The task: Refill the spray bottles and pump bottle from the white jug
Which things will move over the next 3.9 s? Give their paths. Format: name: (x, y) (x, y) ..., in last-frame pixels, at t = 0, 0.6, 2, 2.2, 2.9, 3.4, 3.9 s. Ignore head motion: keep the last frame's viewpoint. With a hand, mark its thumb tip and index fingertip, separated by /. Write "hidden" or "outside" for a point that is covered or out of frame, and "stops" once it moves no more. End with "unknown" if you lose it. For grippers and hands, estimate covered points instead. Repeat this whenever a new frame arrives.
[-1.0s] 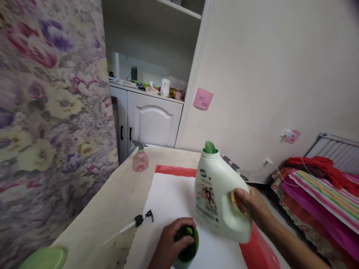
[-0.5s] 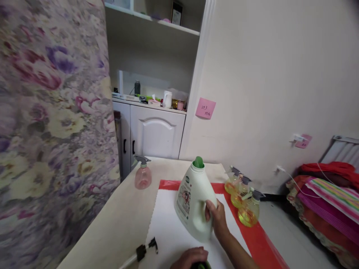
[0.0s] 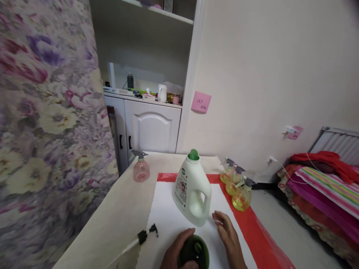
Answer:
dark green round bottle: (194, 253) (193, 260) (202, 255) (202, 255) (205, 258) (203, 258) (202, 256)
black pump head with white tube: (142, 237) (143, 235) (216, 219) (213, 220) (210, 242) (210, 245) (210, 241)
left hand: (194, 265)/(194, 232) (140, 239)/(141, 228) (220, 223)/(203, 208) (218, 225)/(203, 211) (216, 248)/(210, 232) (218, 247)/(210, 235) (220, 246)/(210, 232)
right hand: (218, 224)/(214, 213) outside/(198, 236) outside/(208, 233) outside/(208, 233) outside/(208, 233) outside/(206, 233) outside/(205, 232)

